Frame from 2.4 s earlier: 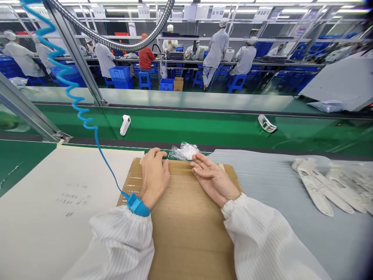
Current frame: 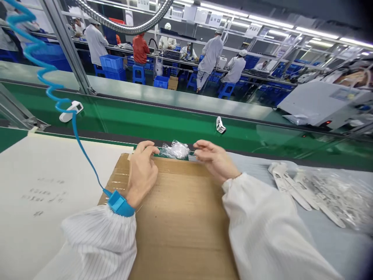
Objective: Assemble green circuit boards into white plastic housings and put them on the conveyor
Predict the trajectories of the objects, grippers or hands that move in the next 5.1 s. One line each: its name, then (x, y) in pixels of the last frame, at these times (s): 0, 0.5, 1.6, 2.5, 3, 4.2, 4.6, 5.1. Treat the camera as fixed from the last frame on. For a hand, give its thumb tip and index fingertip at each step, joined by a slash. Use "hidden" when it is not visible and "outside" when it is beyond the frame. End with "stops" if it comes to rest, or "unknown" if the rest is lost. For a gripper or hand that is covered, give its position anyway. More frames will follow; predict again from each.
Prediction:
white plastic housing with green circuit board: (220, 125) hidden (154, 148) (149, 144) (145, 145) (134, 145) (152, 149) (152, 147)
white plastic front cover: (284, 187) (284, 187) (284, 187) (284, 187) (284, 187) (284, 187) (286, 187) (276, 171)
left hand: (147, 162)/(159, 154) (150, 164)/(161, 155) (158, 151)/(159, 151) (155, 152)/(156, 150) (152, 152)/(153, 149) (145, 147)/(144, 146) (163, 152)/(159, 152) (173, 154)/(166, 145)

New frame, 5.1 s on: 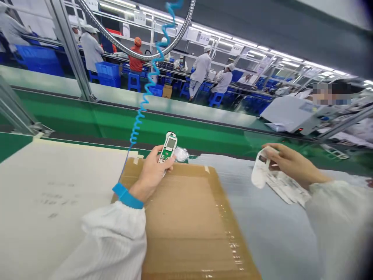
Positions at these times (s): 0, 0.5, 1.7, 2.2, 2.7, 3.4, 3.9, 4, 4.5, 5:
white plastic housing with green circuit board: (168, 149) (181, 152) (210, 157) (213, 156) (175, 139) (143, 124) stops
white plastic front cover: (261, 170) (185, 162) (201, 159) (208, 155) (174, 139) (143, 124) stops
left hand: (178, 157)/(170, 149) (170, 155)/(169, 147) (189, 166)/(186, 154) (170, 156)/(174, 168) unknown
right hand: (259, 148)/(259, 150) (183, 156)/(179, 154) (188, 154)/(183, 157) (200, 148)/(185, 149) (193, 152)/(185, 152) (183, 166)/(185, 156) (183, 164)/(185, 156) (183, 166)/(185, 156) stops

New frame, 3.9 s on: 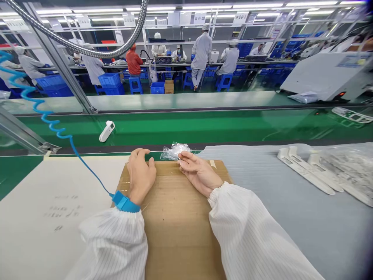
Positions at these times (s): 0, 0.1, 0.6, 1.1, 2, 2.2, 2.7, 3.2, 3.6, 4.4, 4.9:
left hand: (150, 159)/(150, 153) (150, 159)/(150, 152) (151, 159)/(150, 152) (150, 160)/(150, 158) (151, 160)/(155, 159) (149, 163)/(155, 161) (147, 166)/(154, 160) (147, 165)/(154, 160) (149, 164)/(154, 159) (146, 168)/(154, 159) (151, 160)/(155, 159)

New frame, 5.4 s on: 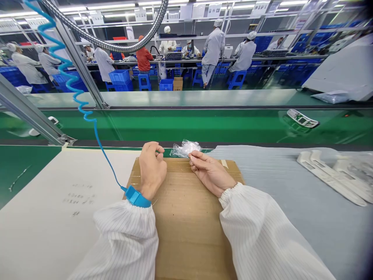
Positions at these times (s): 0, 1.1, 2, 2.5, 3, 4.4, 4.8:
left hand: (159, 156)/(163, 153) (156, 151)/(162, 145) (157, 160)/(166, 150) (157, 158)/(165, 150) (159, 156)/(166, 152) (160, 151)/(165, 149) (161, 153)/(166, 152)

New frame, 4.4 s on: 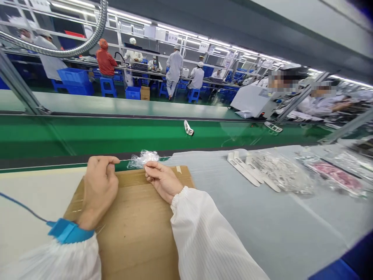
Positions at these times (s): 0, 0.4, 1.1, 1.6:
left hand: (111, 165)/(119, 162) (113, 168)/(121, 165) (114, 169)/(120, 168) (139, 169)/(129, 152)

